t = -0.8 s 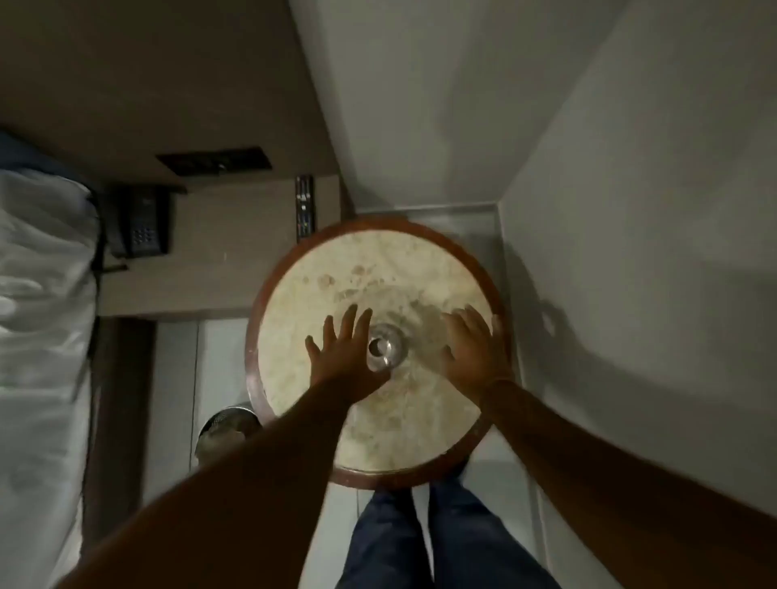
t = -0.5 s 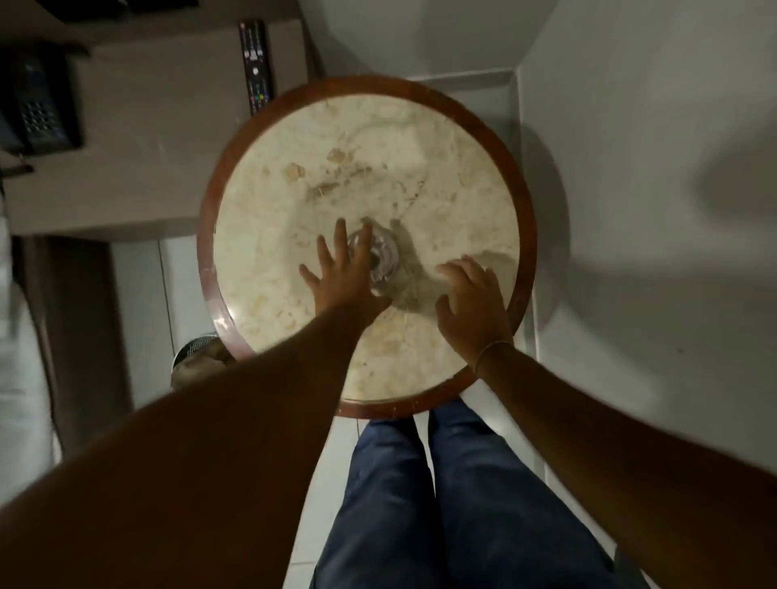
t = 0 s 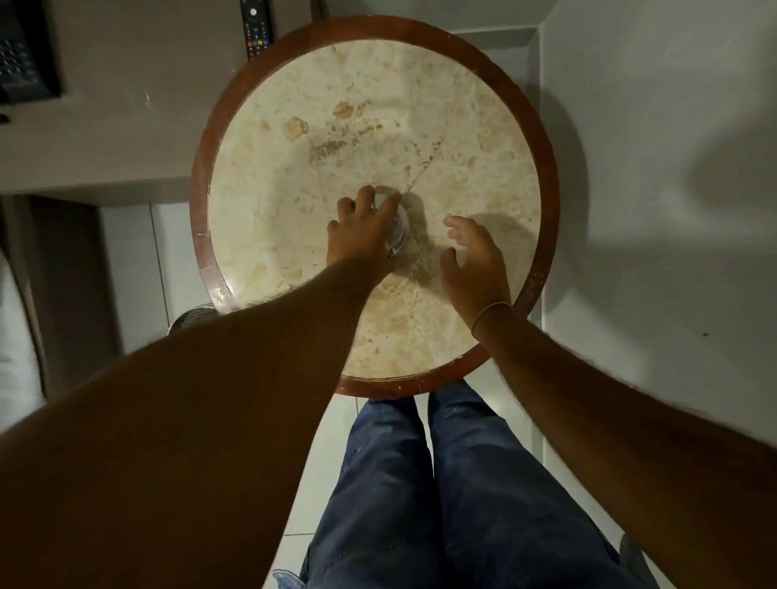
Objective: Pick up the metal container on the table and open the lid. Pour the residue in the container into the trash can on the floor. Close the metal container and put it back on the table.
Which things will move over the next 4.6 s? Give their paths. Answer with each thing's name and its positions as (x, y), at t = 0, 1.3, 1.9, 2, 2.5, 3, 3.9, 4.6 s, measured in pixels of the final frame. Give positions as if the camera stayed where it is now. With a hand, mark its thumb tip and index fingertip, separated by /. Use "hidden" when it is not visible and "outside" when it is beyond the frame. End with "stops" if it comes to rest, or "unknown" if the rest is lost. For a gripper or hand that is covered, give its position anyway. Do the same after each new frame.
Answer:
round steel ashtray base: (384, 226) (134, 380) (83, 416) (57, 436) (134, 416) (153, 389) (380, 283) (389, 226)
shiny steel lid with center hole: (381, 222) (128, 510) (195, 525) (196, 523) (179, 516) (97, 482) (354, 287) (386, 224)
left hand: (399, 262)/(394, 196) (229, 457)/(142, 472) (256, 470)/(212, 500) (255, 466)/(212, 494) (238, 459)/(193, 489) (182, 428)/(120, 435) (416, 321)/(364, 236) (409, 256)/(375, 186)
right hand: (453, 255)/(446, 229) (130, 343)/(152, 339) (96, 417)/(82, 375) (74, 429)/(58, 389) (158, 417)/(132, 387) (154, 339)/(171, 358) (399, 247)/(366, 263) (484, 254)/(473, 249)

